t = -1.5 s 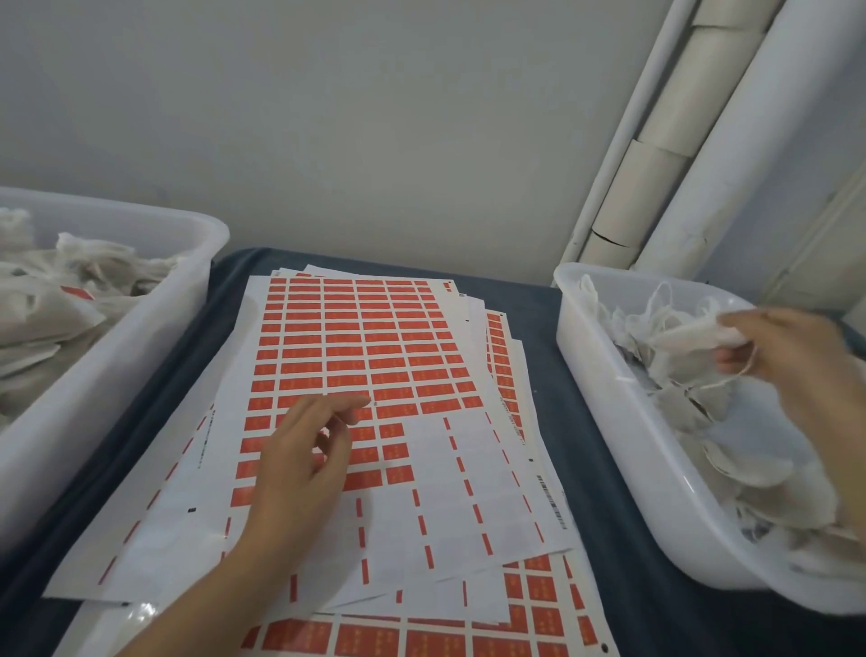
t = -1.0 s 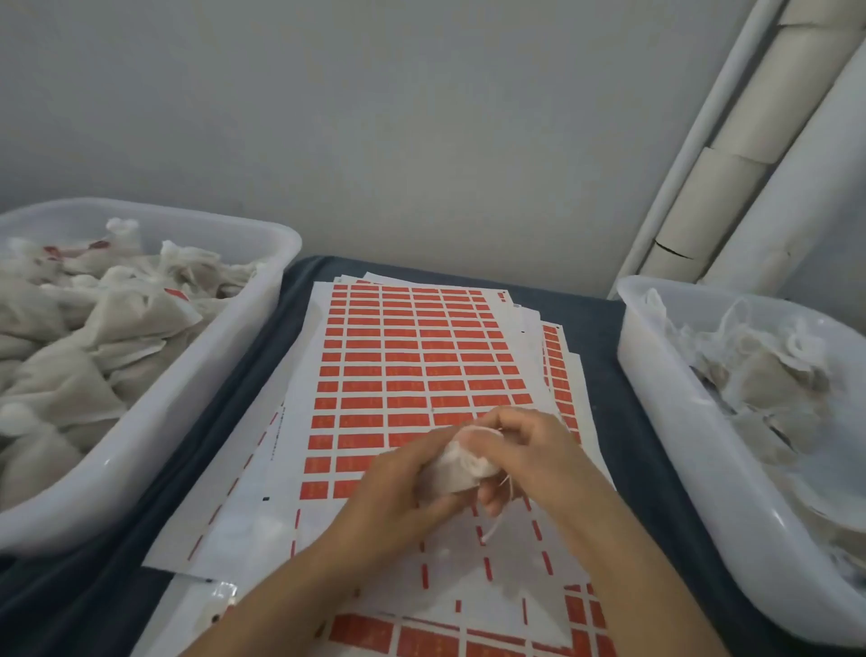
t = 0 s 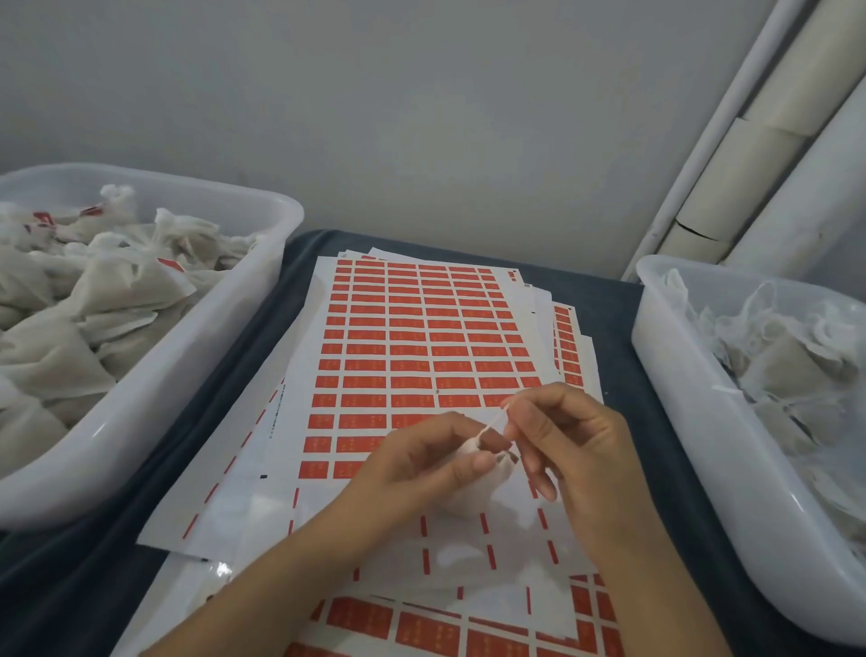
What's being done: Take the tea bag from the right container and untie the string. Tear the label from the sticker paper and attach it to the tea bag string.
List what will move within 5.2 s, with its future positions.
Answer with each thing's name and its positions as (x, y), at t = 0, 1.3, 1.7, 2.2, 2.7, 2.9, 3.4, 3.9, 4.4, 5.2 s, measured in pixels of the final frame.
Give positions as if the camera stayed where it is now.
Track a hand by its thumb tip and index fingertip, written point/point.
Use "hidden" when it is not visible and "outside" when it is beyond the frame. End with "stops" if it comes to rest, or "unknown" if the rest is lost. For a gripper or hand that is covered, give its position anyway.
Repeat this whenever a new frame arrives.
white drawstring tea bag: (476, 481) (426, 381) (436, 413) (473, 482) (474, 493) (477, 492) (469, 455) (460, 501) (475, 458) (467, 497)
left hand: (498, 445)/(516, 447) (397, 362)/(426, 375) (437, 386)/(443, 406) (472, 470)/(463, 489) (461, 460)/(474, 473) (470, 470)/(484, 465) (458, 434)/(456, 428) (446, 410)/(449, 383) (464, 433)/(471, 457) (354, 357)/(378, 377)
right hand: (513, 410)/(496, 413) (412, 478)/(403, 483) (496, 396)/(497, 401) (454, 423)/(453, 428) (449, 438)/(433, 433) (442, 462)/(432, 438) (450, 435)/(452, 429) (459, 432)/(426, 428) (465, 424)/(443, 408) (451, 433)/(440, 419)

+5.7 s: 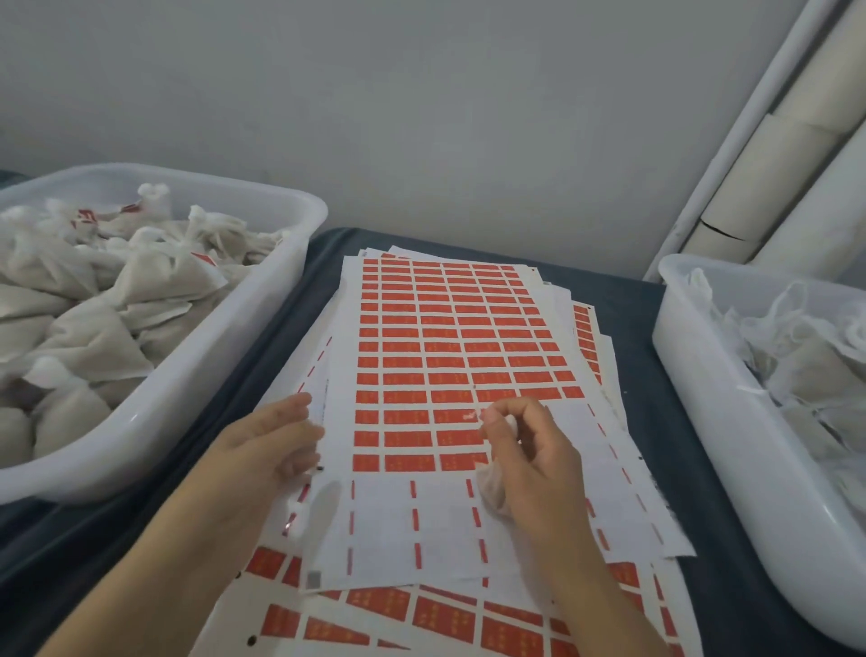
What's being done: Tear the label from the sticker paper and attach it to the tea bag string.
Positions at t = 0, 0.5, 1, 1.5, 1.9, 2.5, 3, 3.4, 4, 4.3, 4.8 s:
white drawstring tea bag: (494, 482) (474, 485) hidden hidden hidden (471, 515) (451, 514) (441, 495) (410, 485) (408, 488) (411, 498)
sheet of red stickers: (463, 393) (468, 391) (480, 401) (481, 406) (481, 406) (481, 404) (470, 398) stops
red sticker label: (365, 451) (365, 451) (419, 447) (416, 450) (419, 451) (428, 448) (447, 432) (453, 425) (480, 381) (500, 409) (458, 431)
left hand: (335, 422)/(332, 402) (413, 472)/(408, 468) (428, 478)/(408, 478) (429, 487)/(404, 491) (434, 491)/(398, 503) (393, 502)/(387, 468) (444, 424)/(481, 435) (458, 398)/(478, 400) (459, 401)/(467, 413) (459, 398)/(462, 405) (470, 419)/(480, 428)
right hand: (480, 410)/(473, 420) (412, 464)/(398, 432) (427, 462)/(418, 445) (430, 465)/(412, 450) (432, 459)/(417, 453) (436, 442)/(428, 452) (474, 434)/(436, 415) (472, 422)/(440, 399) (495, 407)/(485, 387) (506, 411)/(498, 385) (471, 433)/(455, 413)

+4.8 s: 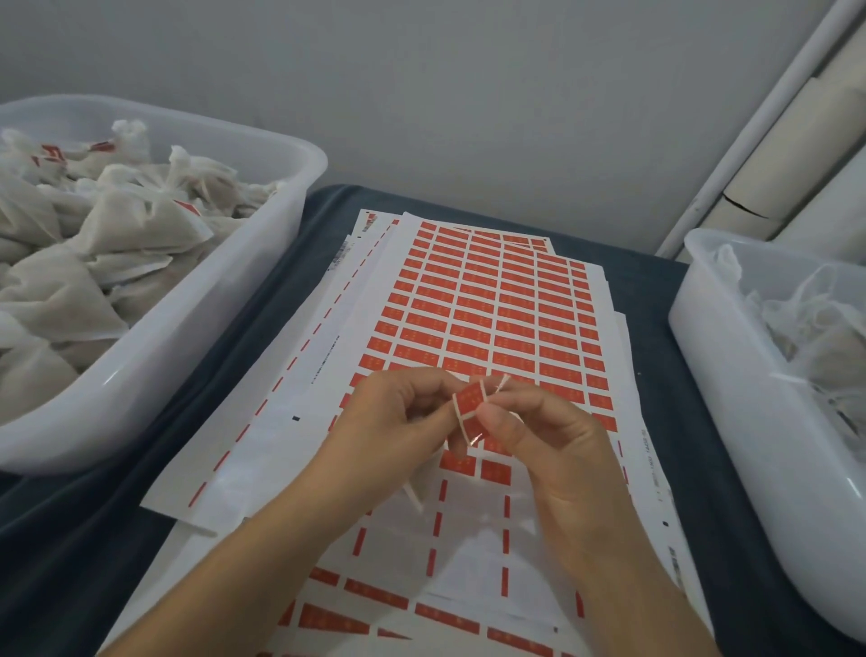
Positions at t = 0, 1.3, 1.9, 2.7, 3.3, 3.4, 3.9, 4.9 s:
white drawstring tea bag: (419, 484) (416, 477) (419, 484) (415, 485) (411, 485) (418, 491) (426, 498) (431, 498)
red sticker label: (471, 412) (478, 397) (482, 404) (497, 398) (478, 375) (480, 378) (493, 387) (483, 388)
left hand: (489, 401)/(497, 410) (479, 396)/(476, 411) (481, 397)/(474, 417) (492, 415)/(495, 373) (465, 373)/(481, 379) (472, 373)/(488, 377) (484, 386)/(499, 379) (475, 390)/(494, 391)
right hand: (490, 416)/(471, 392) (529, 370)/(521, 343) (506, 404)/(496, 390) (512, 401)/(530, 350) (507, 398)/(503, 373) (502, 402)/(496, 378) (514, 397)/(496, 380) (478, 414)/(512, 360)

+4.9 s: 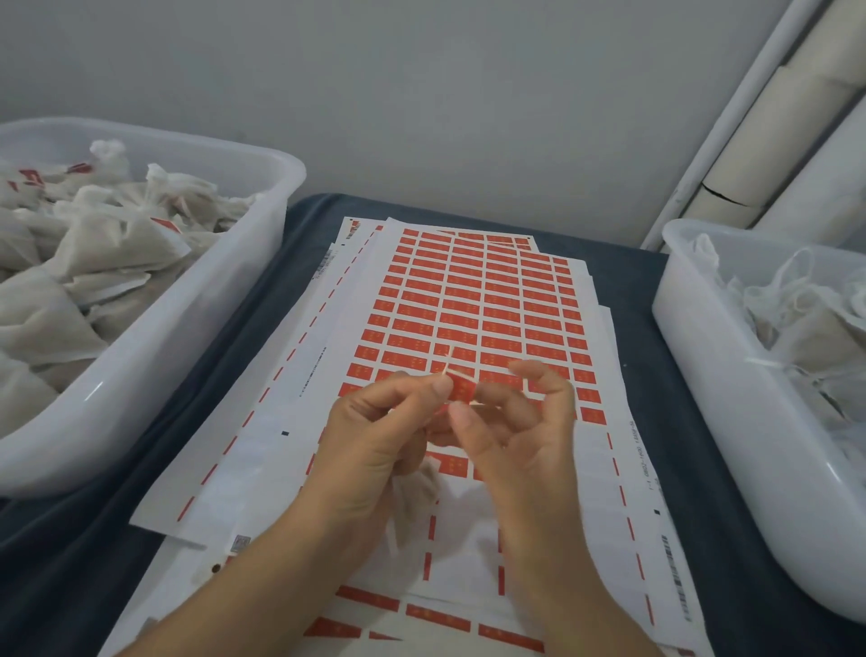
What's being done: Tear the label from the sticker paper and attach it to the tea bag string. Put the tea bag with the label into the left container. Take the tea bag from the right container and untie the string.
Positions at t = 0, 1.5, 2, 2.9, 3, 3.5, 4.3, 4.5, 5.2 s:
white drawstring tea bag: (413, 499) hidden hidden (18, 241) stops
white drawstring tea bag: hidden hidden hidden (585, 436) (511, 468) (467, 444) (475, 490) (490, 499) (515, 452)
red sticker label: (460, 387) hidden hidden (41, 192) stops
right hand: (455, 413)/(490, 358) (785, 268)/(794, 236) (766, 425)/(762, 396) (607, 369)/(586, 363) (515, 375)/(497, 380) (506, 397)/(495, 375) (544, 383)/(522, 387) (591, 362)/(564, 366) (625, 364)/(595, 358)

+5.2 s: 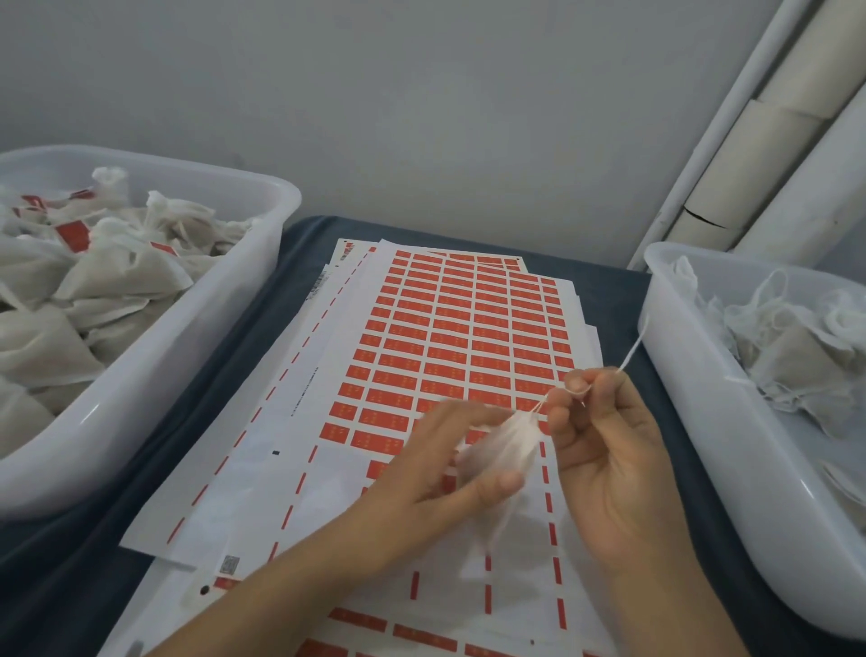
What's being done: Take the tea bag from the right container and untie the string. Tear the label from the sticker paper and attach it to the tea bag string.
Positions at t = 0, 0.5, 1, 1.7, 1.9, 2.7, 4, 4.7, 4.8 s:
white drawstring tea bag: (498, 470) (462, 414) (454, 460) (493, 482) (474, 471) (473, 473) (496, 467) (349, 452) (346, 447)
left hand: (524, 464)/(533, 425) (442, 386)/(483, 406) (473, 467)/(458, 496) (488, 454)/(489, 449) (481, 432)/(479, 432) (459, 407)/(456, 371) (415, 372)/(411, 372) (498, 498)/(493, 455) (497, 510)/(493, 446)
right hand: (601, 384)/(573, 378) (459, 444)/(447, 448) (468, 431)/(456, 442) (477, 424)/(464, 422) (473, 433)/(453, 419) (483, 435)/(456, 405) (485, 415)/(464, 374) (596, 396)/(623, 368) (588, 403)/(598, 376)

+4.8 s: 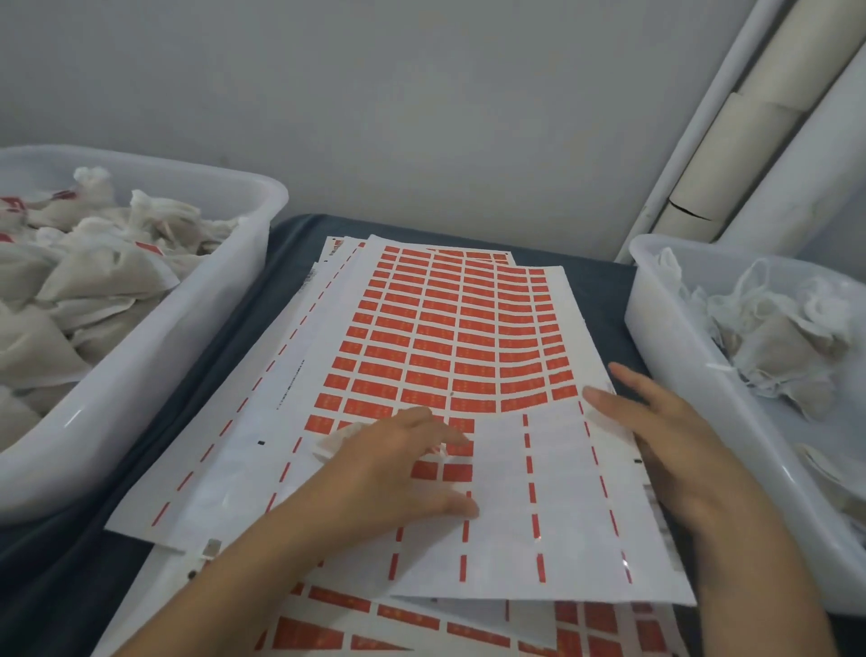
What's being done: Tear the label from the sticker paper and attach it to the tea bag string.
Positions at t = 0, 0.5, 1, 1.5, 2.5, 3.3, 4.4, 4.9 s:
white drawstring tea bag: (338, 442) (332, 437) (328, 437) (328, 441) (346, 430) (398, 444) (382, 430) hidden
sheet of red stickers: (449, 398) (431, 384) (427, 380) (426, 381) (438, 383) (417, 383) stops
red sticker label: (459, 461) (459, 461) (459, 461) (437, 444) (404, 382) (471, 426) (478, 376) (434, 421)
left hand: (488, 499)/(484, 437) (479, 476)/(463, 402) (473, 459)/(459, 427) (470, 456)/(458, 440) (401, 354)/(397, 369) (483, 446)/(485, 403) (449, 406)/(449, 410) (453, 413)/(454, 425)
right hand: (575, 392)/(585, 366) (539, 399)/(522, 396) (487, 424)/(495, 398) (468, 442)/(491, 407) (507, 447)/(512, 405) (489, 408)/(473, 419) (507, 387)/(514, 353) (463, 428)/(458, 411)

